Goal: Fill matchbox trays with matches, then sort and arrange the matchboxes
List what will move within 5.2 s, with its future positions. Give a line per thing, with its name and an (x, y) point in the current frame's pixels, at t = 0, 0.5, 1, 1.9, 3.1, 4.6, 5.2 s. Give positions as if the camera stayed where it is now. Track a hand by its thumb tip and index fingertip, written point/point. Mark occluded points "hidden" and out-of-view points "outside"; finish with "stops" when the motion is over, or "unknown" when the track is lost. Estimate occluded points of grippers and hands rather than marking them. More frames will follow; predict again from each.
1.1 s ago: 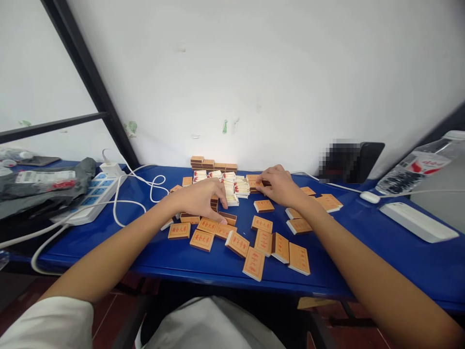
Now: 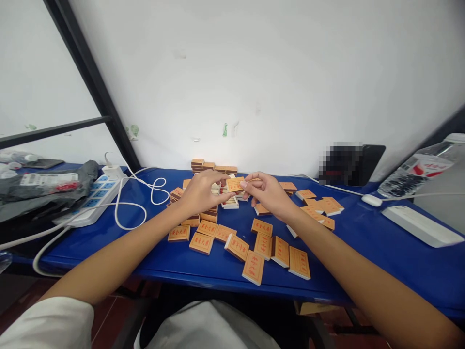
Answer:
orange matchbox sleeve: (235, 184) (234, 184) (255, 168) (268, 160) (275, 194) hidden hidden
white matchbox tray with matches: hidden (224, 186) (228, 173) (236, 181) (230, 183) hidden hidden
left hand: (234, 193)/(231, 181) (232, 193)/(230, 180) (228, 180)/(228, 171) (240, 184)/(239, 183) (220, 198)/(218, 193) (235, 191)/(236, 182) (232, 188)/(228, 176)
right hand: (238, 184)/(245, 183) (237, 187)/(246, 190) (257, 169)/(265, 174) (270, 161)/(276, 166) (265, 205)/(267, 200) (237, 191)/(236, 182) (246, 184)/(240, 179)

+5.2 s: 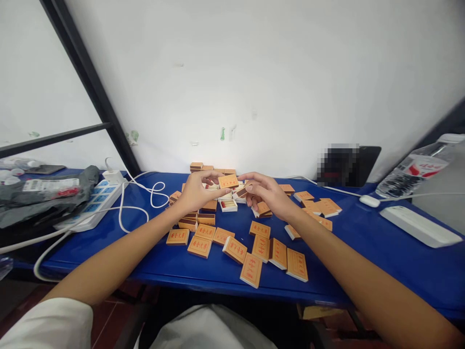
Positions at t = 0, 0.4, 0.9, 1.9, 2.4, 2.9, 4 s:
orange matchbox sleeve: (228, 181) (231, 183) (235, 188) (236, 191) (241, 185) (242, 187) (253, 186)
white matchbox tray with matches: hidden (218, 186) (219, 189) (219, 188) (196, 189) (197, 195) hidden
orange matchbox with white tray: (243, 192) (241, 194) (257, 196) (254, 199) (256, 196) (257, 195) (261, 190)
left hand: (230, 191)/(226, 180) (230, 193)/(229, 177) (231, 196)/(235, 179) (225, 197)/(224, 185) (193, 197)/(195, 189) (192, 202)/(193, 193) (208, 213)/(207, 207)
right hand: (243, 188)/(238, 183) (240, 185)/(240, 191) (246, 180)/(246, 187) (236, 199)/(234, 185) (241, 193)/(241, 181) (241, 194)/(242, 184) (249, 187)/(251, 188)

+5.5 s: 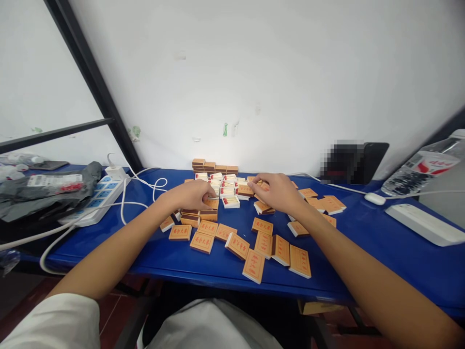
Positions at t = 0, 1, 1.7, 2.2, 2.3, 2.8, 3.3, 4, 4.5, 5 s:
orange matchbox with white tray: (264, 186) (263, 186) (263, 187) (248, 208) (250, 203) (251, 202) (253, 199) (260, 190) (258, 192) (250, 202)
orange matchbox sleeve: (211, 203) (211, 202) (214, 197) (232, 190) (232, 188) (234, 185) (235, 183) (246, 173) (243, 179) hidden
white matchbox tray with matches: hidden hidden hidden hidden hidden hidden (223, 184) (198, 181) (197, 187) hidden
left hand: (210, 209)/(205, 205) (209, 207)/(203, 204) (216, 205)/(214, 196) (234, 200)/(235, 185) (236, 198)/(235, 181) (233, 193)/(232, 180) (231, 193)/(231, 177) (197, 188)/(196, 179) (195, 196)/(195, 187) (236, 201)/(235, 185)
right hand: (251, 184)/(252, 187) (252, 184)/(252, 187) (248, 185)/(249, 191) (231, 191)/(238, 191) (235, 185)/(240, 187) (236, 183)/(245, 186) (240, 181)/(245, 189) (251, 173)/(255, 181) (247, 175)/(252, 184) (236, 184)/(242, 194)

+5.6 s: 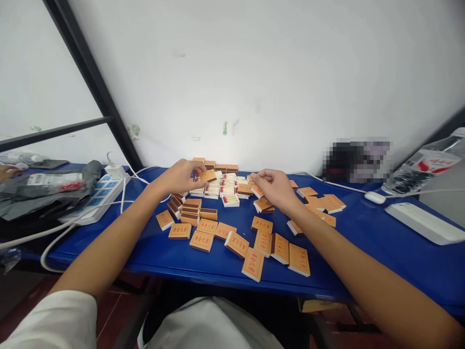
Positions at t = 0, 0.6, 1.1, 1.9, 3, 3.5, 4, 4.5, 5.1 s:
orange matchbox sleeve: (207, 175) (226, 183) (225, 182) (226, 183) (245, 182) (237, 182) (245, 179) (258, 172) (266, 173)
white matchbox tray with matches: hidden hidden hidden hidden hidden (224, 185) (230, 184) (215, 197) (214, 203)
left hand: (208, 185)/(206, 175) (224, 193)/(227, 179) (223, 191)/(226, 177) (223, 192)/(226, 178) (254, 189)/(254, 172) (236, 190)/(233, 177) (233, 190)/(233, 178) (212, 205)/(212, 195) (215, 205)/(212, 200)
right hand: (251, 174)/(255, 185) (245, 193)/(243, 181) (249, 189)/(250, 181) (266, 191)/(264, 185) (247, 176)/(244, 173) (240, 180)/(244, 182) (244, 174)/(251, 181) (259, 167)/(264, 174) (267, 170)/(273, 173)

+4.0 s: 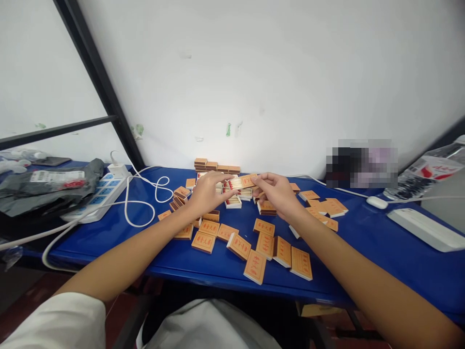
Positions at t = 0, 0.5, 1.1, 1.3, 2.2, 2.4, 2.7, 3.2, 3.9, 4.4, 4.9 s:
orange matchbox sleeve: (248, 180) (261, 173) (269, 175) (266, 177) (282, 182) (282, 185) (276, 188) (273, 182) (262, 183) hidden hidden
white matchbox tray with matches: (232, 184) (217, 197) (217, 203) stops
orange matchbox sleeve: hidden hidden hidden hidden hidden hidden hidden hidden (198, 197) (218, 202) (236, 188)
left hand: (236, 190)/(236, 178) (214, 205)/(214, 195) (217, 206)/(214, 200) (212, 214)/(212, 205) (200, 230)/(208, 212) (200, 229)/(208, 211) (197, 228)/(208, 210) (200, 222)/(209, 206) (199, 220)/(210, 204) (218, 205)/(213, 202) (235, 199)/(236, 184)
right hand: (248, 175)/(254, 182) (262, 169)/(267, 175) (270, 172)/(276, 175) (270, 172)/(275, 176) (284, 179)/(287, 179) (281, 183)/(284, 184) (273, 185)/(277, 187) (274, 178)/(276, 181) (263, 180)/(263, 183) (250, 181)/(250, 186) (241, 182)/(248, 183)

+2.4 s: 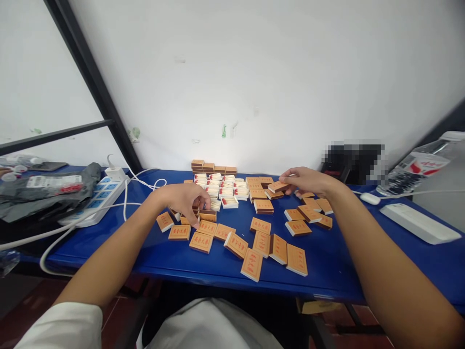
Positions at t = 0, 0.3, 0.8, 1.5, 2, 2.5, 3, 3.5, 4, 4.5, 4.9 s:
orange matchbox sleeve: (278, 185) (271, 188) (268, 182) (257, 184) hidden hidden hidden hidden hidden hidden hidden
orange matchbox sleeve: hidden hidden hidden (195, 199) (215, 203) (231, 189) (233, 187) (248, 177) (256, 174) (271, 177) (274, 188)
white matchbox tray with matches: hidden hidden hidden hidden hidden hidden (221, 190) (214, 191) (213, 202) stops
left hand: (197, 230)/(205, 213) (194, 229)/(205, 211) (198, 223)/(206, 207) (196, 222)/(207, 205) (214, 206)/(209, 203) (231, 200)/(232, 185) (230, 196)/(231, 181) (215, 199)/(215, 187) (209, 209)/(211, 202) (202, 206)/(202, 196) (188, 218)/(193, 200)
right hand: (276, 182)/(279, 184) (268, 185)/(272, 186) (269, 178)/(271, 181) (258, 181)/(259, 183) (245, 182)/(245, 186) (236, 183)/(243, 184) (234, 187)/(241, 187) (246, 174)/(254, 180) (258, 173)/(261, 177) (272, 176)/(281, 182) (272, 188)/(289, 195)

